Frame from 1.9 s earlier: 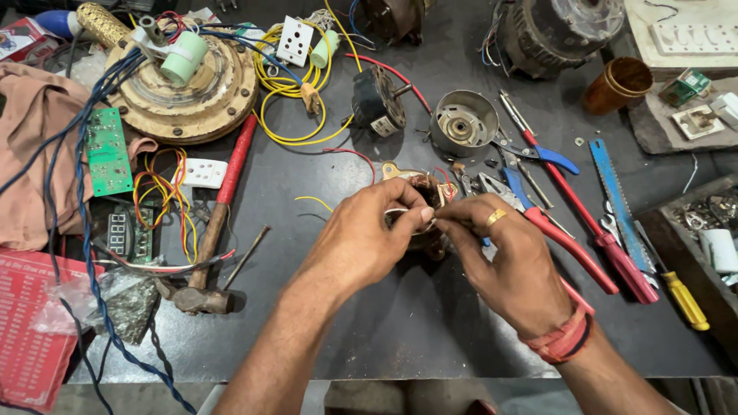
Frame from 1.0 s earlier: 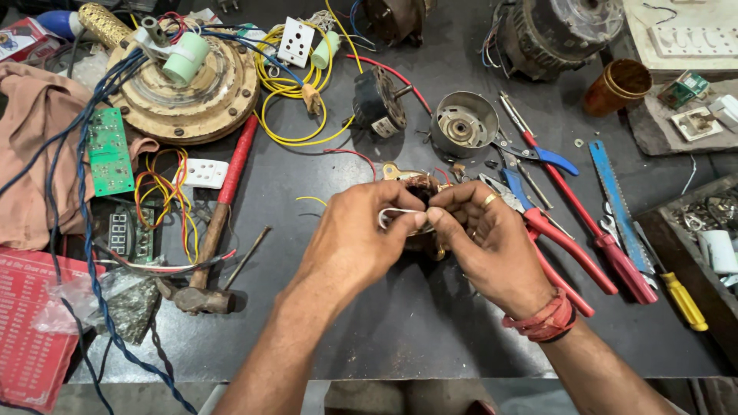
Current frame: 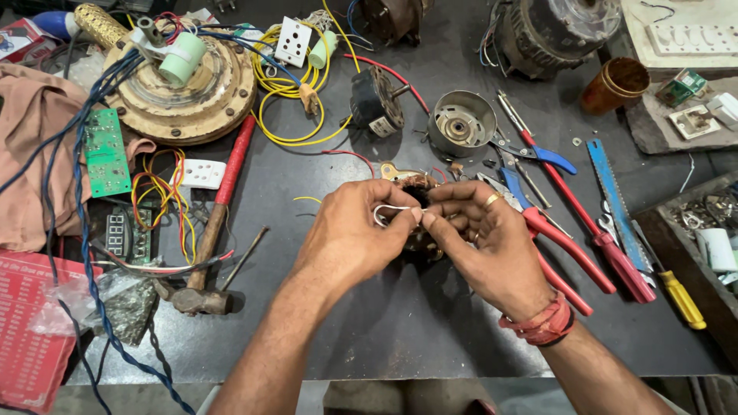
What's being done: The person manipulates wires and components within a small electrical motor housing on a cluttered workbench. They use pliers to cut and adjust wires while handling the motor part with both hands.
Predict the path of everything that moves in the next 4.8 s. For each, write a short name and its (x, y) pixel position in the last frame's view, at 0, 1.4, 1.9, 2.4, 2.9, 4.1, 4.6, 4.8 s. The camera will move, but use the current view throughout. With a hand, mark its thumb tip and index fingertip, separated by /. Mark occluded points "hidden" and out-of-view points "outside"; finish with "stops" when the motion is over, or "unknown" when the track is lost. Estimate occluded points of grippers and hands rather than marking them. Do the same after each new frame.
short white wire: (392, 207) hidden hidden (410, 212) (396, 207) (414, 215) (392, 204) (394, 194)
left hand: (417, 214)/(411, 210) (408, 211)/(410, 203) (406, 217)/(413, 208) (411, 214)/(410, 210) (414, 211)/(406, 210) (409, 196)/(412, 186) (403, 207)/(395, 200) (405, 199)/(392, 197)
right hand: (429, 223)/(433, 199) (431, 228)/(450, 202) (433, 224)/(452, 206) (430, 227)/(444, 200) (435, 230)/(464, 201) (433, 250)/(429, 232) (438, 253)/(441, 228) (435, 249)/(432, 215)

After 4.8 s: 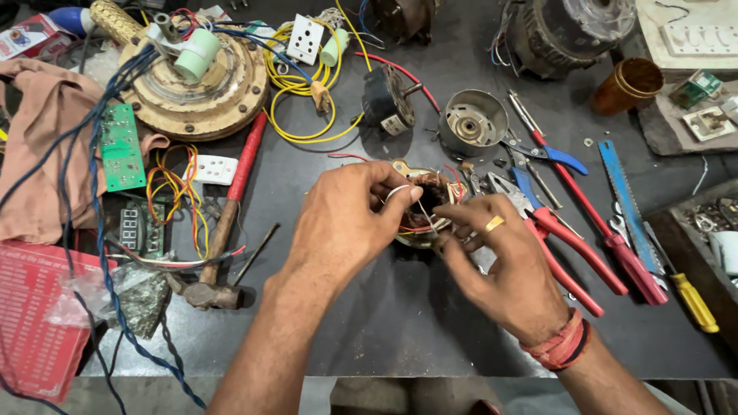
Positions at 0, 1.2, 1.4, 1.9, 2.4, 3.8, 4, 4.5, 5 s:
red-handled pliers: (541, 227) (554, 222) (569, 225) (465, 277) (459, 268) (449, 263) (448, 264) stops
short white wire: (404, 189) (400, 186) (407, 187) (395, 180) (393, 184) (401, 176) (393, 172) (395, 186) (398, 200)
left hand: (415, 194)/(402, 193) (406, 187)/(392, 196) (406, 185)/(397, 187) (406, 181)/(393, 186) (410, 186)/(397, 193) (423, 174)/(409, 194) (412, 165)/(406, 184) (407, 164)/(412, 186) (417, 219)/(398, 210)
right hand: (444, 245)/(441, 211) (544, 236)/(559, 218) (555, 242)/(545, 254) (481, 285)/(445, 294) (469, 272)/(437, 278) (453, 263)/(427, 281) (453, 260)/(424, 278) (449, 267)/(415, 279) (448, 269)/(422, 283)

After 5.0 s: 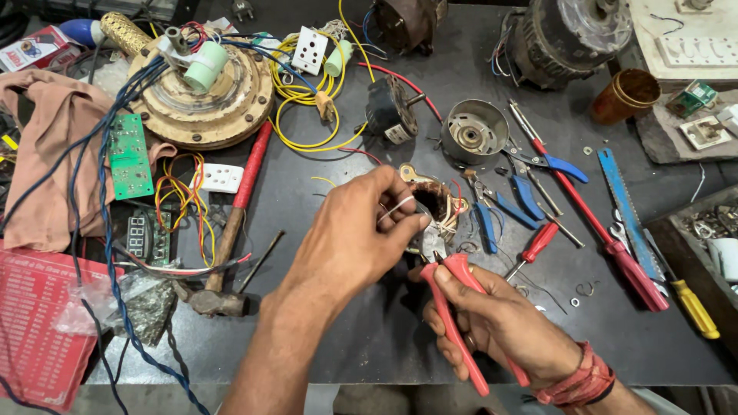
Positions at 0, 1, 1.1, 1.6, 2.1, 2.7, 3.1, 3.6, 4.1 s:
red-handled pliers: (445, 271) (442, 270) (441, 270) (437, 271) (438, 271) (427, 276) (524, 241) (536, 224) (527, 227)
short white wire: (399, 205) hidden hidden hidden hidden hidden (317, 180) (337, 186) (337, 186)
left hand: (418, 224)/(399, 215) (409, 214)/(400, 214) (410, 213)/(402, 214) (409, 213)/(401, 217) (407, 206)/(395, 217) (361, 126)/(366, 163) (345, 192)/(317, 160) (416, 232)/(415, 207) (419, 224)/(412, 216)
right hand: (448, 272)/(422, 286) (444, 275)/(420, 293) (445, 273)/(418, 288) (444, 276)/(406, 282) (437, 274)/(407, 291) (436, 280)/(394, 291) (524, 238)/(499, 255) (516, 241)/(547, 220) (437, 263)/(450, 238)

